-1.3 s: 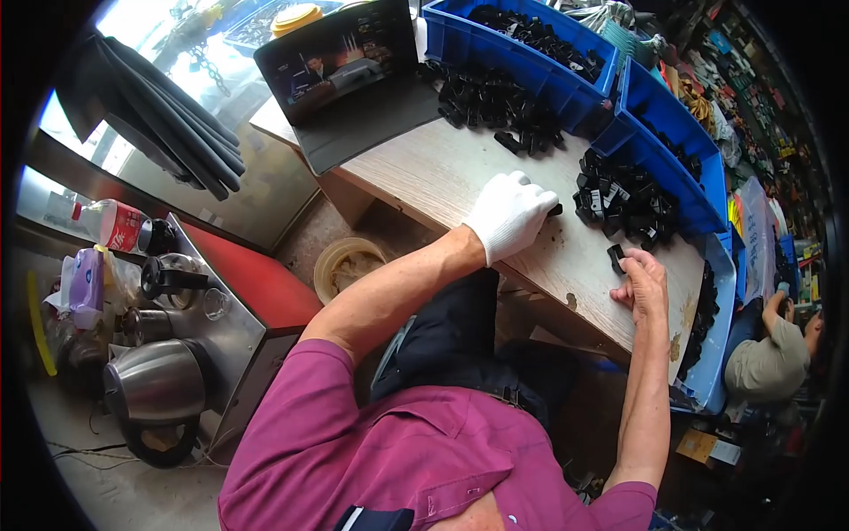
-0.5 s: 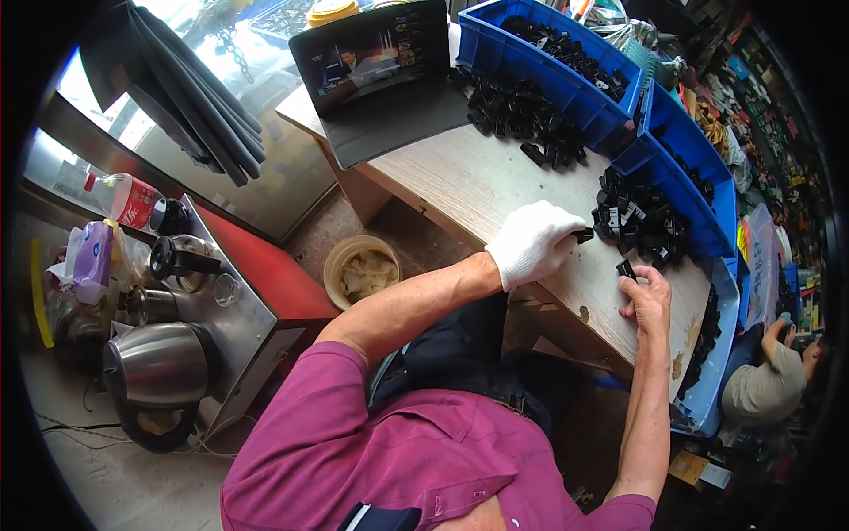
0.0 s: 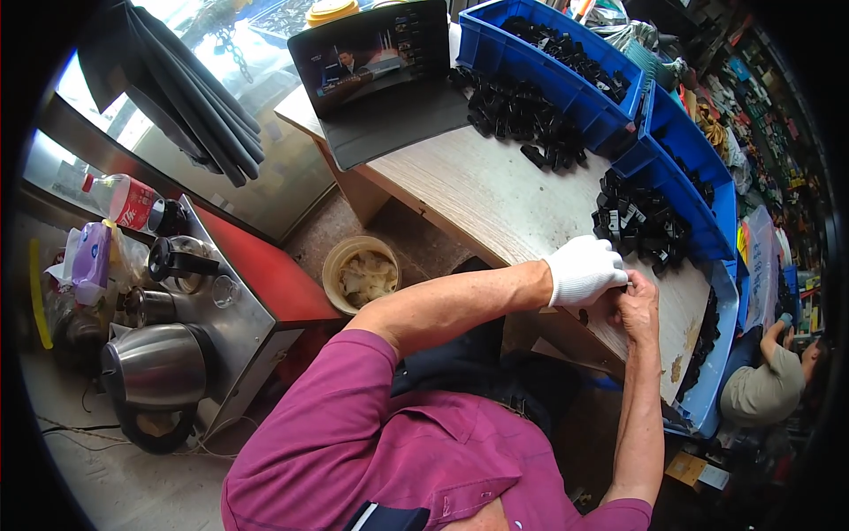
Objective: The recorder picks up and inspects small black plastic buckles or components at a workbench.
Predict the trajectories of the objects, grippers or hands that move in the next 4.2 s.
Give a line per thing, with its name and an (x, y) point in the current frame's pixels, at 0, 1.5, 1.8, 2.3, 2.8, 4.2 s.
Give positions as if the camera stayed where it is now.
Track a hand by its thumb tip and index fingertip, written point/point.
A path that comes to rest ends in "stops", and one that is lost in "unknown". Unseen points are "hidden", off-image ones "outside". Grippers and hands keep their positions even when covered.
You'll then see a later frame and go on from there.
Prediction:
black plastic buckle housing: hidden (654, 260) (654, 260) (637, 248) (635, 246) (606, 287)
left hand: (604, 286)/(616, 278) (543, 184)/(538, 181) (539, 169)/(528, 171) (542, 179)/(526, 176) (535, 171)/(540, 166) (591, 282)/(621, 264)
right hand: (611, 290)/(611, 273) (691, 288)/(691, 293) (661, 258)/(658, 266) (639, 231)/(639, 246) (640, 227)/(638, 244) (616, 272)/(608, 279)

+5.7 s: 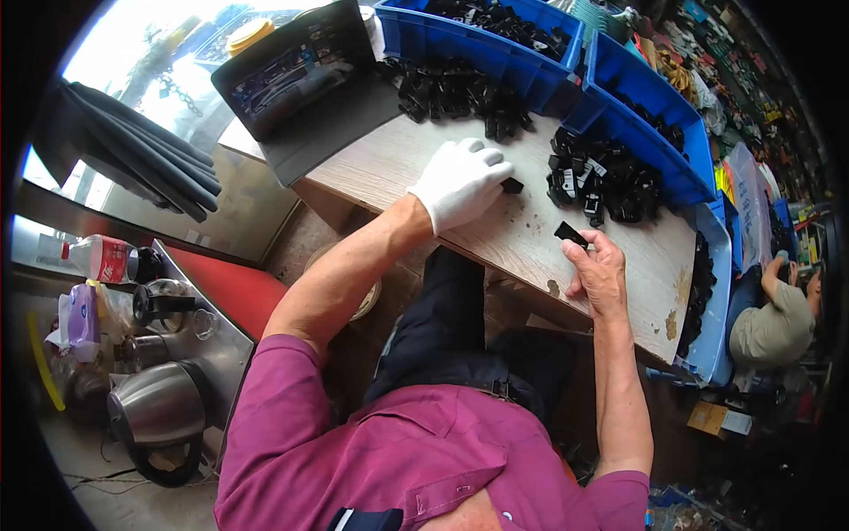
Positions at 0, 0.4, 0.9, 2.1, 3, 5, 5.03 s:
black plastic buckle insert: (511, 186) (541, 201) (573, 241) hidden hidden hidden hidden
black plastic buckle housing: (570, 236) (571, 238) (585, 248) (564, 240) hidden hidden hidden
black plastic buckle insert: hidden hidden hidden hidden (466, 149) (561, 215) (561, 216)
black plastic buckle housing: (594, 208) (594, 208) (594, 208) (594, 208) (594, 208) (584, 229) (585, 229)
left hand: (495, 182)/(509, 170) (527, 207)/(538, 196) (560, 245)/(575, 234) (491, 130)/(493, 122) (465, 154)/(462, 147) (554, 223)/(563, 204) (554, 223)/(563, 204)
right hand: (567, 243)/(570, 238) (564, 245)/(569, 237) (564, 251)/(568, 236) (560, 245)/(567, 241) (662, 233)/(662, 240) (581, 242)/(589, 229) (583, 241)/(591, 228)

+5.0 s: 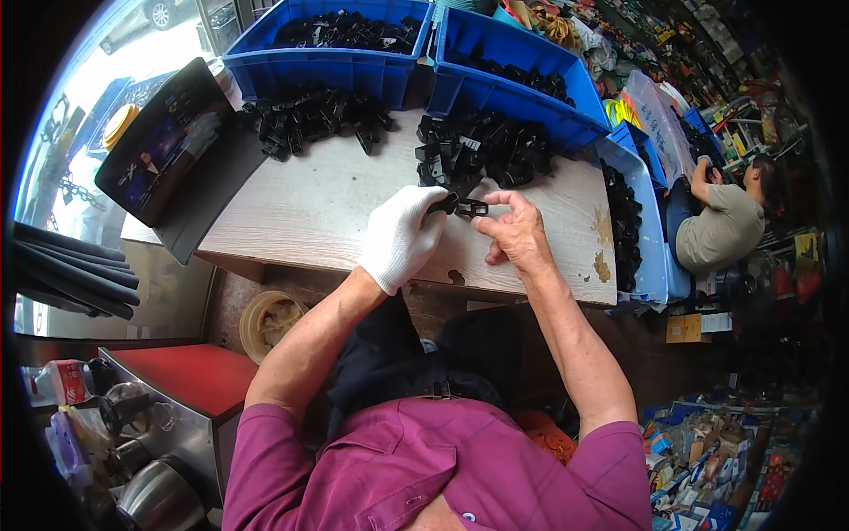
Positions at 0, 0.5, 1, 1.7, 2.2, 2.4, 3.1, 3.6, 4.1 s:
black plastic buckle insert: (443, 204) (466, 215) hidden hidden hidden hidden hidden hidden hidden
black plastic buckle housing: (472, 208) (476, 217) (479, 216) (479, 214) (480, 215) (478, 218) (475, 212) (567, 185) hidden
left hand: (438, 214)/(442, 192) (451, 214)/(465, 203) (461, 216)/(478, 204) (459, 220)/(475, 209) (453, 223)/(472, 208) (450, 236)/(469, 210) (348, 152)/(362, 133) (366, 157)/(368, 147) (359, 147)/(353, 148)
right hand: (476, 220)/(484, 204) (479, 228)/(475, 211) (479, 227)/(473, 207) (476, 228)/(470, 208) (474, 229)/(469, 208) (469, 230)/(463, 211) (471, 220)/(477, 213) (567, 190)/(570, 192) (533, 167)/(540, 167)

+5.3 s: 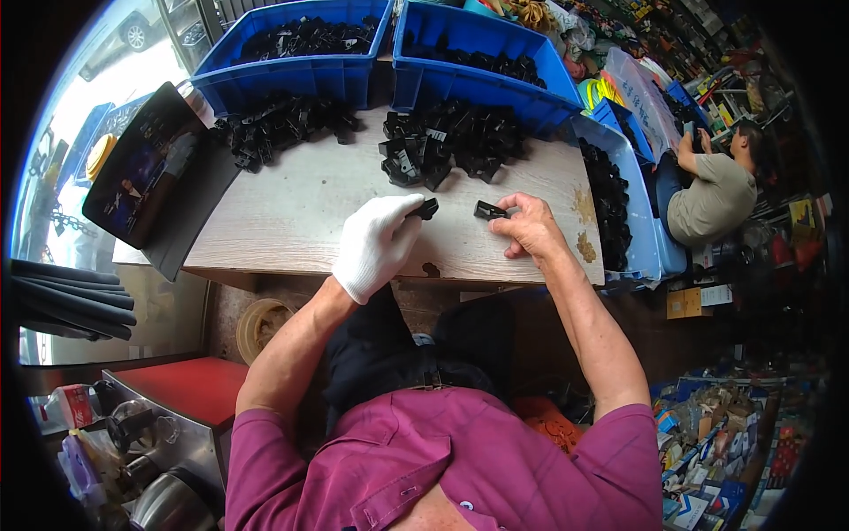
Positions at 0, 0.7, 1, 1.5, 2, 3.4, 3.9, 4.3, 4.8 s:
black plastic buckle housing: (491, 212) (499, 216) (500, 221) (492, 222) (578, 158) hidden hidden hidden hidden
black plastic buckle insert: hidden hidden hidden hidden hidden (335, 155) (347, 157) (383, 178) (473, 207)
black plastic buckle housing: hidden hidden hidden hidden (488, 171) (481, 177) (486, 185) (483, 192) (483, 209)
left hand: (415, 222)/(419, 199) (474, 225)/(487, 214) (472, 238)/(486, 220) (460, 234)/(479, 214) (339, 166)/(355, 146) (325, 154)/(335, 140) (342, 172)/(341, 156) (375, 192)/(380, 169) (457, 213)/(471, 201)
right hand: (489, 225)/(496, 209) (493, 230)/(485, 215) (490, 233)/(485, 217) (488, 232)/(492, 220) (576, 161)/(585, 160) (490, 184)/(493, 177) (491, 192)/(499, 183) (486, 203)/(492, 194) (479, 222)/(474, 207)

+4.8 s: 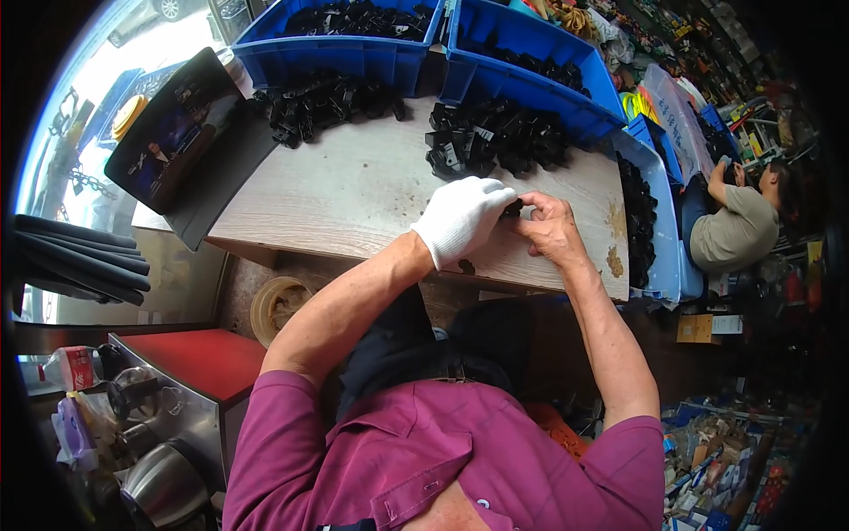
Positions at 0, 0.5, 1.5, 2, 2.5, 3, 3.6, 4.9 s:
black plastic buckle insert: (398, 109) (398, 109) (402, 125) (409, 131) (397, 133) (384, 134) (371, 148) (385, 154)
left hand: (494, 211)/(509, 201) (492, 221)/(507, 206) (402, 137)/(396, 139) (406, 136)/(402, 127) (412, 125)/(405, 130) (381, 121)/(373, 120) (358, 125)/(367, 116) (381, 172)/(395, 159)
right hand: (514, 222)/(510, 207) (515, 222)/(509, 207) (597, 162)/(603, 164) (539, 150)/(549, 143) (540, 170)/(545, 171) (529, 205)/(537, 190) (525, 209)/(533, 195) (521, 206)/(530, 203)

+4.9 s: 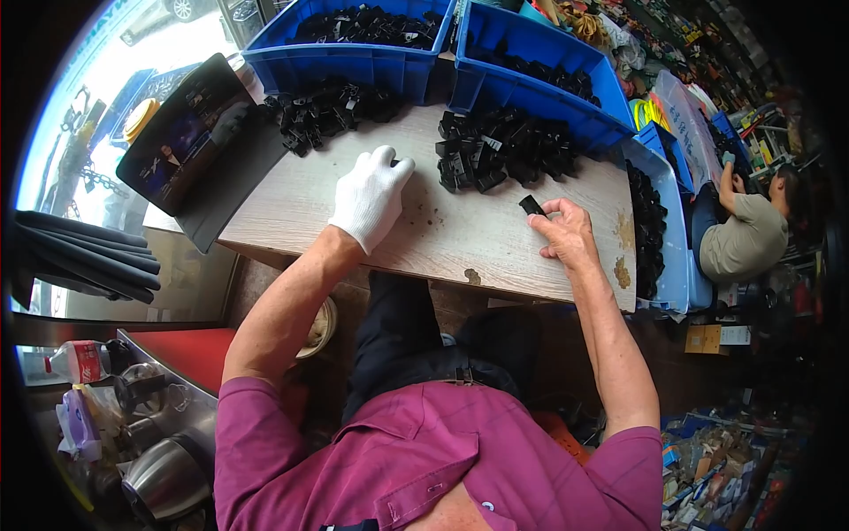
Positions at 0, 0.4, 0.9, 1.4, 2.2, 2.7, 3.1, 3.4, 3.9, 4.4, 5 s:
black plastic buckle insert: (395, 163) (421, 181) (414, 175) (407, 168) (396, 154) (500, 223) hidden hidden hidden hidden hidden
black plastic buckle housing: (533, 208) (526, 212) (520, 212) (518, 213) (516, 214) (508, 224) (513, 226) (519, 226) (509, 223) (510, 218) (625, 181)
black plastic buckle insert: hidden hidden hidden hidden hidden hidden hidden hidden hidden (313, 151) (350, 143)
left hand: (392, 180)/(406, 168) (426, 203)/(428, 191) (389, 188)/(412, 173) (410, 172)/(398, 170) (391, 158)/(390, 149) (484, 220)/(500, 208) (493, 227)/(512, 217) (492, 234)/(511, 220) (460, 218)/(484, 194) (303, 158)/(305, 144) (343, 143)/(330, 156)
right hand: (530, 217)/(538, 214) (523, 223)/(531, 217) (517, 222)/(526, 216) (514, 223)/(523, 217) (514, 226)/(521, 218) (504, 237)/(505, 223) (508, 237)/(505, 222) (510, 236)/(506, 220) (507, 233)/(512, 222) (506, 227)/(515, 221) (625, 175)/(627, 180)

